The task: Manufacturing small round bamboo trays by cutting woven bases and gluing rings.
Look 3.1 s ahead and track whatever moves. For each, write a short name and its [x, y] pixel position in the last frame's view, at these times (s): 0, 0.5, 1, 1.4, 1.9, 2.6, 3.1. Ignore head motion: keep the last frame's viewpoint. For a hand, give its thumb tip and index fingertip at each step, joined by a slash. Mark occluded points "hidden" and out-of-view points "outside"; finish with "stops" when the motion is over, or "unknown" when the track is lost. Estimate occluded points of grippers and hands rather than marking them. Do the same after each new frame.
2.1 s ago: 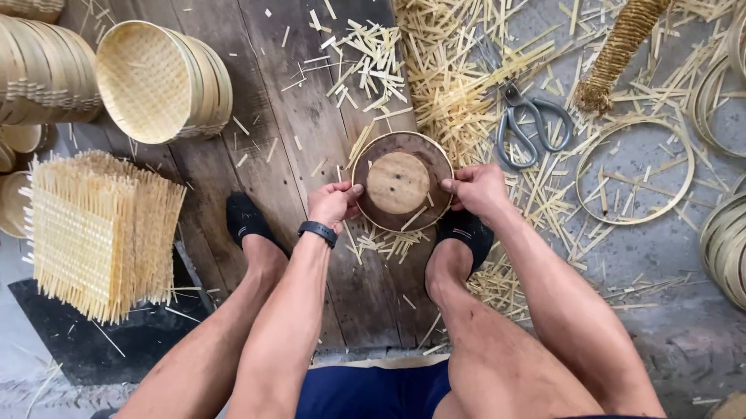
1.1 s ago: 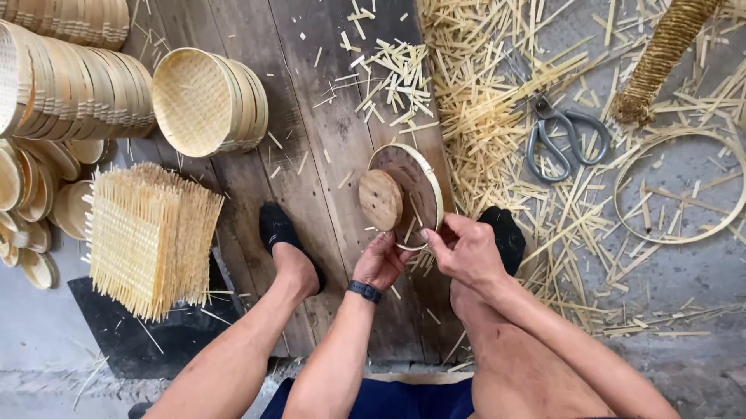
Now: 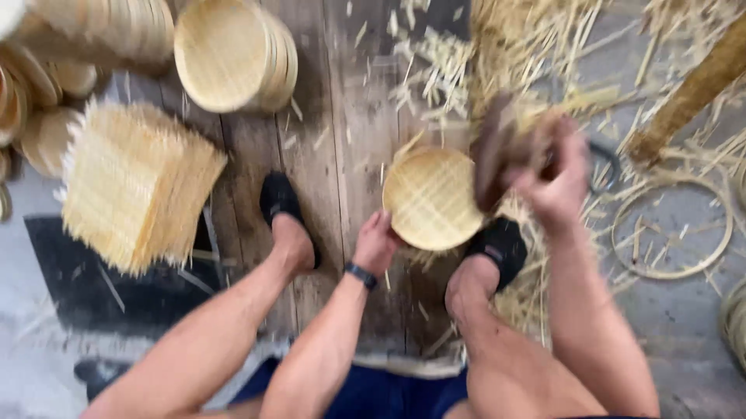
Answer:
round dark wooden mold: [504, 151] [583, 150] stops
round woven bamboo tray: [434, 199] [438, 218] [449, 221] [443, 227] [442, 228] [432, 202] [491, 210]
left hand: [388, 213]/[400, 207] [449, 170]/[444, 153] [437, 199]/[443, 190] [434, 210]/[439, 200] [434, 207]/[439, 197] [399, 164]/[408, 162] [452, 192]/[463, 177]
right hand: [504, 181]/[545, 124] [490, 188]/[491, 185] [472, 207]/[474, 197] [468, 214]/[468, 204] [465, 209]/[464, 201] [542, 221]/[532, 219] outside

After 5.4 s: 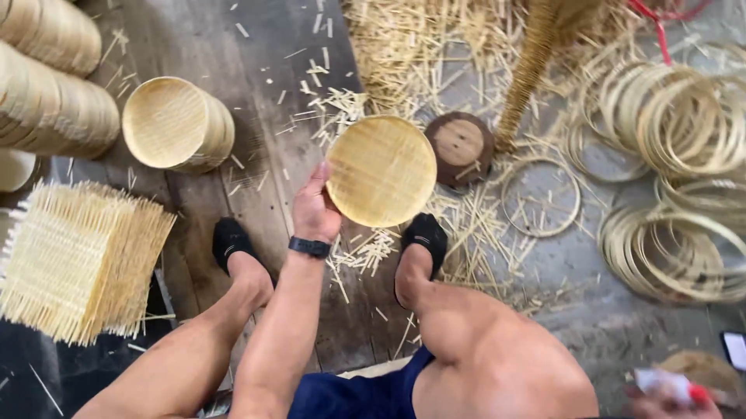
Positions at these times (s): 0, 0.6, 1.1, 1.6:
white glue bottle with red cap: [669, 386] [452, 193] [423, 177] [408, 183]
left hand: [323, 166]/[333, 158] [332, 174]/[333, 162] [344, 187]/[344, 172] [344, 190]/[345, 172]
right hand: [626, 391]/[660, 394] [449, 202]/[456, 181] [414, 178]/[420, 163] [399, 185]/[405, 162]

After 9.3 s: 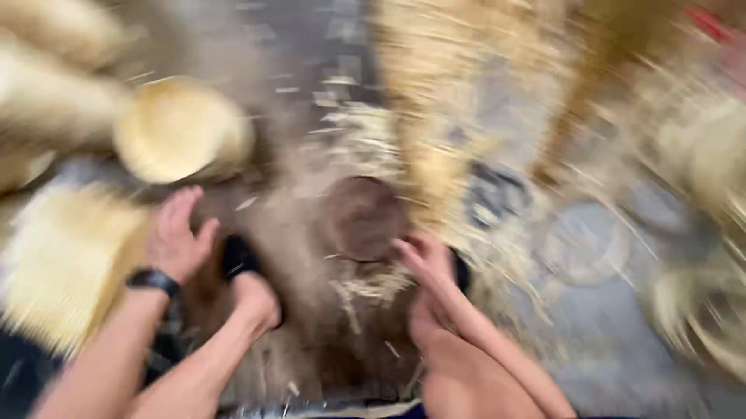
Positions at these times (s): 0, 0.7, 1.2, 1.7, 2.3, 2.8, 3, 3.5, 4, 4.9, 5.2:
round dark wooden mold: [365, 219] [205, 275] stops
square woven bamboo mat: [64, 265] [48, 249] [67, 251] [51, 240] [91, 244] [96, 246] [6, 254] [73, 277] [86, 286] outside [286, 181]
left hand: [214, 221]/[198, 191] [83, 290]/[85, 283] [137, 277]/[94, 266] [72, 281]/[67, 265] [71, 303]/[66, 308] [80, 298]/[72, 301] outside [7, 326]/outside [63, 320]/[21, 311] outside [298, 249]/[309, 237]
right hand: [396, 243]/[409, 253] [421, 238]/[429, 247] [428, 234]/[431, 244] [432, 229]/[434, 243] [439, 229]/[440, 241] [441, 225]/[443, 238] [438, 223]/[440, 237] [439, 225]/[440, 238] [446, 222]/[447, 235] [448, 223]/[445, 235] [463, 204]/[426, 210]

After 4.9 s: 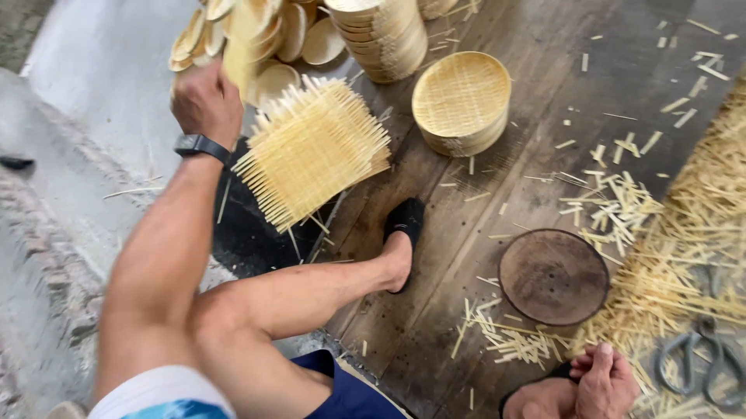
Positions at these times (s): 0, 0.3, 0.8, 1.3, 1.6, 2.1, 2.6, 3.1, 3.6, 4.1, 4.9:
square woven bamboo mat: [242, 47] [553, 217] [551, 282] [540, 271] [561, 284] stops
thin bamboo ring: hidden outside outside outside outside outside [598, 401] [564, 387] [602, 286] [568, 306] [555, 282]
left hand: [225, 72]/[227, 78] [496, 269]/[518, 269] [491, 258]/[479, 241] [498, 246]/[481, 223] [603, 354]/[624, 350] outside [605, 263]/[643, 320] [596, 245]/[567, 306] [535, 206]/[549, 227] [560, 223]/[540, 243] [511, 254]/[507, 245]
right hand: [607, 344]/[590, 350] [670, 352]/[614, 322] [590, 316]/[607, 302] [673, 379]/[697, 386] outside outside [629, 332]/[645, 312] [592, 310]/[587, 302] [740, 320]/[676, 318] [686, 302]/[664, 335] [604, 313]/[615, 315]

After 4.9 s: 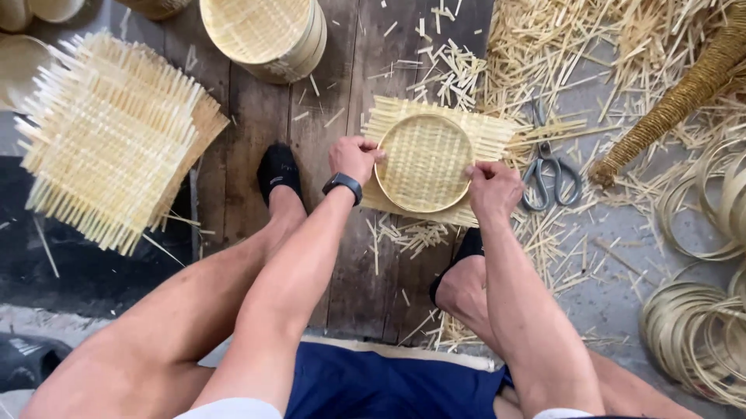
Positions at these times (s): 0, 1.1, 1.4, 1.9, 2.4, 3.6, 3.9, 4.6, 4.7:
square woven bamboo mat: [429, 161] [429, 161] [429, 161] [435, 153] [432, 135] [430, 166] [501, 148] [465, 143] [470, 141]
thin bamboo ring: [424, 163] [428, 170] [430, 171] [433, 163] [431, 152] [427, 166] [486, 150] [450, 147] [454, 146]
gray metal scissors: [548, 170] [548, 170] [548, 170] [548, 170] [548, 170] [548, 170] [548, 170] [572, 238] [556, 219]
left hand: [382, 152]/[375, 145] [382, 158]/[378, 152] [394, 131]/[393, 126] [431, 112]/[435, 114] [436, 107]/[435, 110] [426, 140]/[416, 104] [442, 165]/[455, 158] [458, 175]/[440, 120] [455, 180]/[453, 121]
right hand: [471, 169]/[479, 166] [478, 173]/[485, 171] [481, 166]/[483, 179] [420, 200]/[420, 207] [454, 111]/[450, 109] [582, 148]/[602, 129] [579, 216]/[584, 213] [560, 254]/[563, 246] [548, 234]/[548, 230]

